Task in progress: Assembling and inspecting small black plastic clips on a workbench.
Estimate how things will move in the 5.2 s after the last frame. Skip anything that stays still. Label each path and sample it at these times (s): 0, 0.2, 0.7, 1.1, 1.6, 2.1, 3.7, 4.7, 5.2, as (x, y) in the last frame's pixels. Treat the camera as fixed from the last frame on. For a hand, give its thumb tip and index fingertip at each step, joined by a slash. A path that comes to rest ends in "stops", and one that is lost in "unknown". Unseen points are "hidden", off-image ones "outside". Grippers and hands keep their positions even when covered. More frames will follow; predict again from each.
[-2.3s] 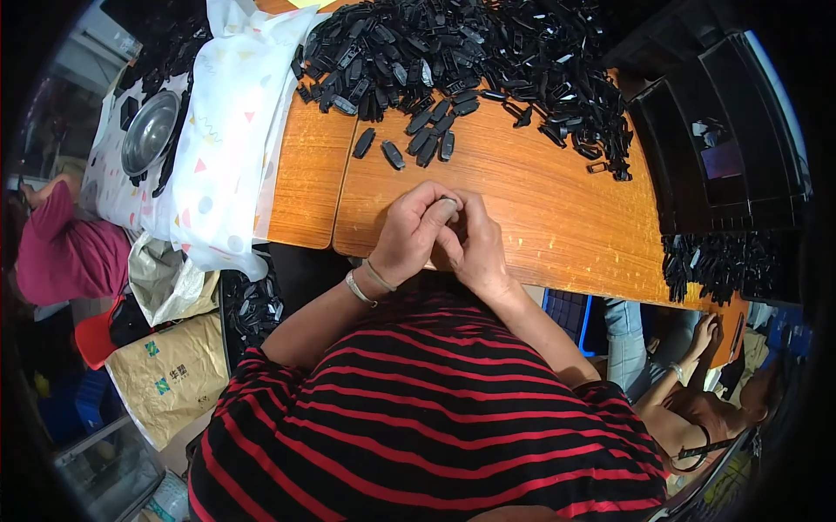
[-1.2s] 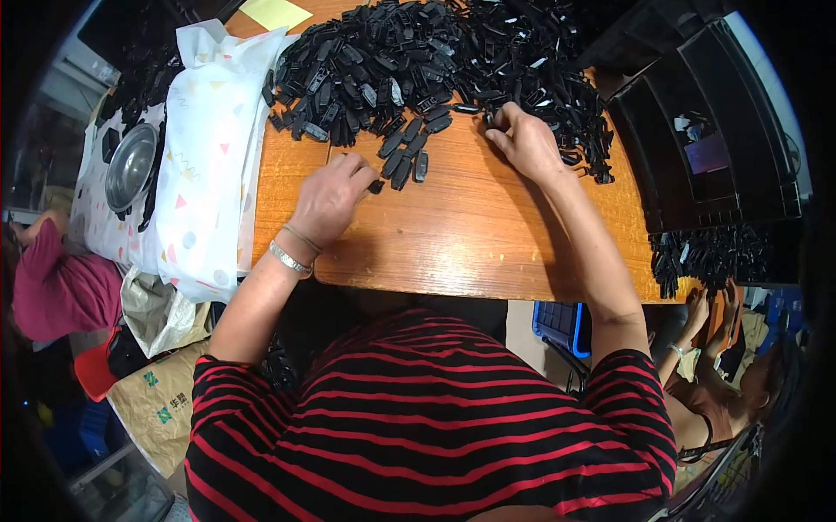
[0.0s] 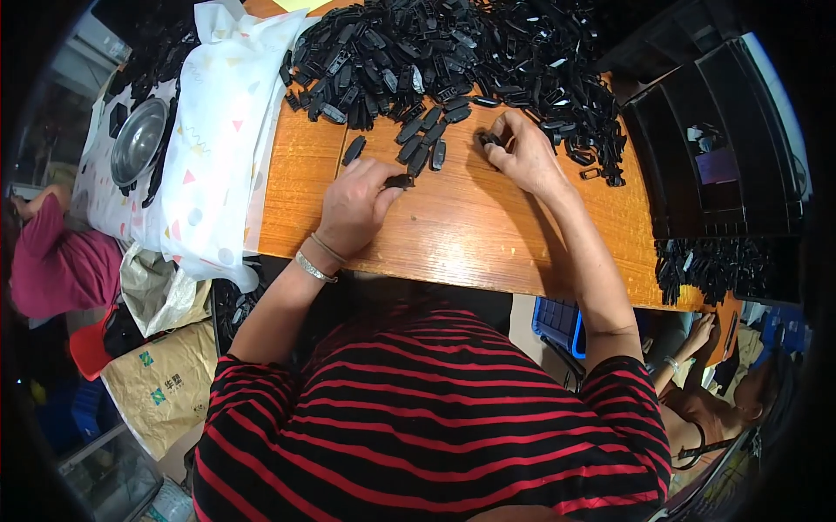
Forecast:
black oval clip body: (400, 181) (413, 183) (465, 161) (458, 162) (455, 154) (440, 175) hidden hidden hidden
black oval clip body: (354, 150) (354, 150) (354, 150) (354, 150) (354, 150) (354, 150) (354, 150) (386, 171) (397, 167)
black open clip frame: (489, 138) (501, 146) (477, 170) (474, 186) (484, 181) (489, 178) hidden hidden hidden
black open clip frame: hidden (503, 163) (478, 182) (469, 193) (453, 191) (453, 191) (453, 191) (406, 161) (414, 173)
left hand: (396, 189)/(398, 173) (409, 193)/(411, 177) (457, 172)/(462, 157) (450, 174)/(454, 160) (450, 164)/(450, 150) (433, 178)/(438, 167) (309, 253)/(313, 265) (392, 180)/(385, 160) (398, 179)/(401, 159)
right hand: (491, 146)/(499, 137) (496, 137)/(496, 126) (473, 158)/(476, 150) (472, 165)/(467, 161) (492, 167)/(503, 179) (491, 188)/(499, 173) (383, 253)/(382, 222) (411, 172)/(416, 147) (417, 185)/(422, 162)

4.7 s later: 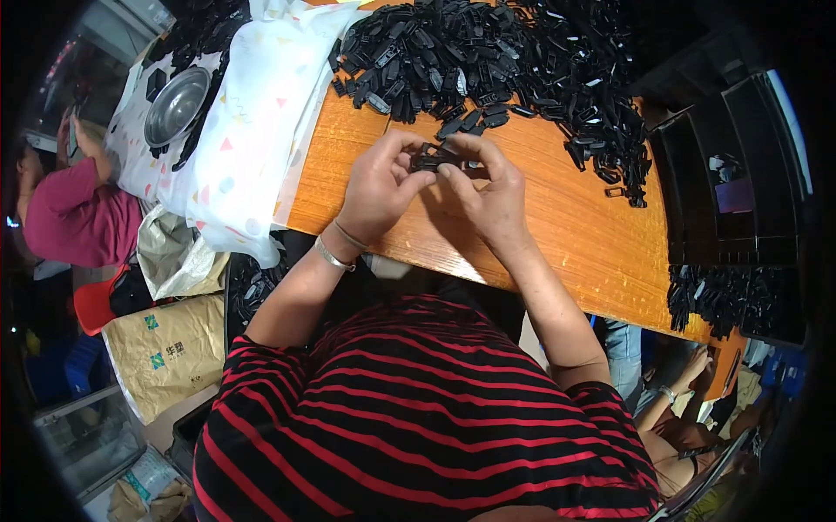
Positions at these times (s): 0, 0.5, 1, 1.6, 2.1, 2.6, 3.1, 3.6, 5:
black oval clip body: (448, 146) (448, 146) (448, 146) (448, 146) (448, 146) (453, 159) (457, 172) (450, 183) (450, 189)
black open clip frame: (444, 155) (450, 167) (447, 178) hidden hidden hidden hidden hidden hidden
black open clip frame: hidden hidden hidden hidden hidden (540, 167) (522, 168) (518, 173) (458, 198)
left hand: (427, 174)/(422, 153) (434, 172)/(437, 154) (439, 183)/(442, 158) (429, 200)/(436, 212) (311, 221)/(305, 212) (457, 170)/(470, 147) (440, 178)/(456, 166) (438, 181)/(444, 171) (449, 200)/(455, 182)
right hand: (447, 168)/(453, 145) (451, 180)/(458, 159) (445, 188)/(452, 170) (411, 231)/(423, 192) (599, 186)/(607, 171) (569, 182)/(569, 161) (539, 188)/(533, 176) (521, 192)/(521, 175) (450, 209)/(467, 186)

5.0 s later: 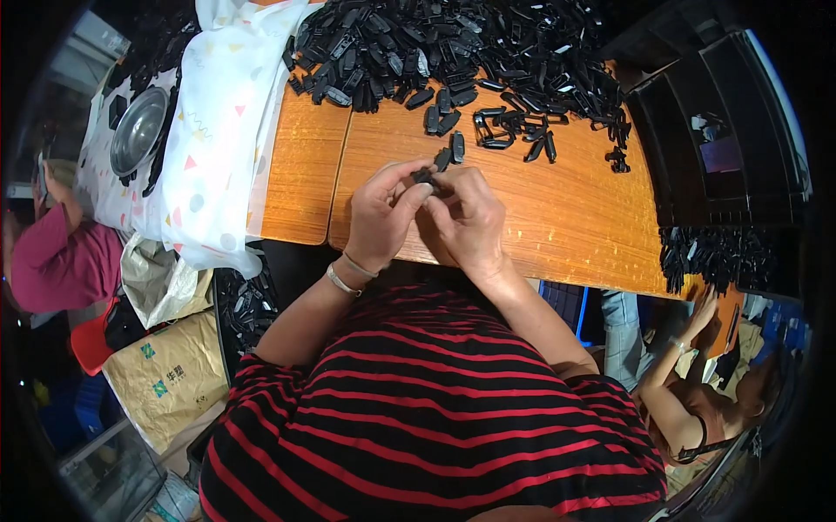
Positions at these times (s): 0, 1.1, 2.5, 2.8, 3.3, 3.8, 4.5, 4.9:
black oval clip body: (431, 120) (431, 120) (431, 120) (431, 120) (431, 120) (431, 120) (431, 126) (427, 143)
black open clip frame: (495, 141) (487, 146) (455, 163) (448, 175) hidden hidden hidden hidden
black open clip frame: hidden hidden hidden (483, 155) (483, 155) (483, 155) (475, 167) (473, 176)
left hand: (423, 188)/(427, 168) (438, 177)/(431, 159) (435, 165)/(440, 150) (435, 179)/(437, 160) (427, 196)/(434, 190) (286, 265)/(281, 255) (420, 124)/(428, 111) (425, 151)/(423, 134)
right hand: (425, 197)/(440, 170) (491, 132)/(478, 126) (454, 175)/(456, 154) (446, 184)/(449, 161) (407, 217)/(416, 171) (435, 196)/(436, 176) (483, 171)/(484, 162) (480, 183)/(481, 167)

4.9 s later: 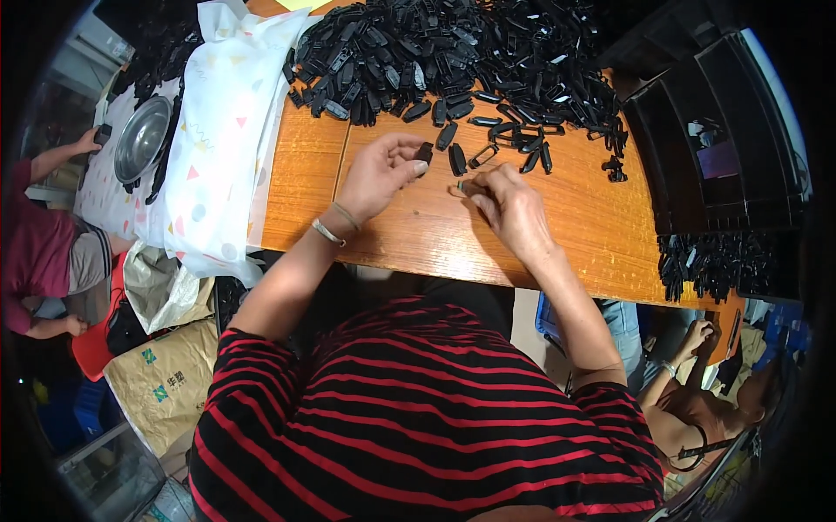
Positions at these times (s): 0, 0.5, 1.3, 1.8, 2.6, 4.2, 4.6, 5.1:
black oval clip body: (423, 155) (432, 164) (410, 220) hidden hidden hidden hidden hidden
black open clip frame: (469, 188) (443, 170) hidden hidden hidden hidden hidden hidden
left hand: (422, 163)/(420, 145) (431, 175)/(434, 156) (396, 200)/(412, 206) (304, 236)/(308, 220) (462, 168)/(463, 152) (444, 197)/(453, 193) (288, 274)/(285, 270) (432, 143)/(424, 130)
right hand: (477, 194)/(478, 178) (445, 179)/(450, 162) (385, 233)/(405, 187) (479, 175)/(472, 158) (499, 177)/(506, 172) (423, 218)/(437, 182) (437, 209)/(438, 191) (528, 167)/(521, 152)

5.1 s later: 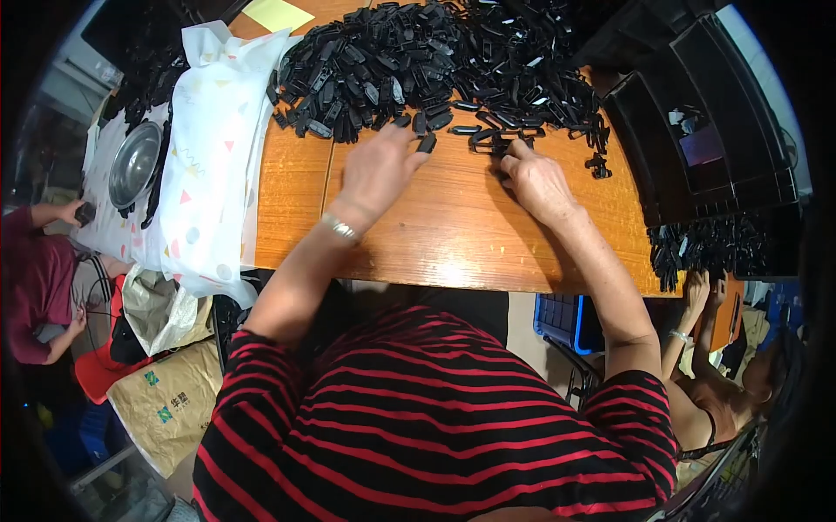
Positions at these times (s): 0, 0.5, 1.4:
black oval clip body: (426, 145) (422, 154) (440, 167)
black open clip frame: (506, 170) (477, 187) (450, 174)
left hand: (415, 156)/(407, 143) (418, 157)/(410, 150) (432, 172)/(436, 157)
right hand: (512, 172)/(504, 158) (467, 191)/(474, 167) (446, 184)/(453, 173)

